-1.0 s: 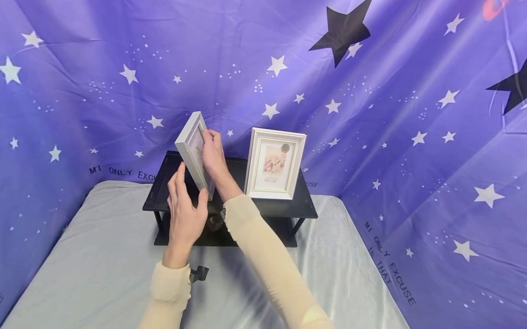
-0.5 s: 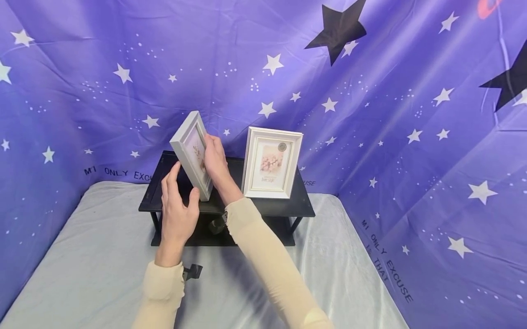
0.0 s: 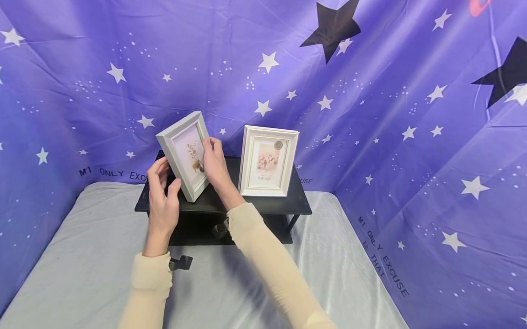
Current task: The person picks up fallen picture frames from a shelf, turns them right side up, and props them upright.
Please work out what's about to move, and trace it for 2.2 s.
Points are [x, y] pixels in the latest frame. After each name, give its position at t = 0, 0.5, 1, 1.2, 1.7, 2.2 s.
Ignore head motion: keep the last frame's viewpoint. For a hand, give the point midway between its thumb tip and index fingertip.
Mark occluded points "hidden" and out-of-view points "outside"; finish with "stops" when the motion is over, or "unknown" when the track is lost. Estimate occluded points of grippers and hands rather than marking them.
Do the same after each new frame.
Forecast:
left hand: [175, 169] [165, 163] [162, 156] [162, 155] [164, 152] [164, 151]
right hand: [208, 137] [213, 144] [214, 150] [215, 153] [219, 159] [219, 164]

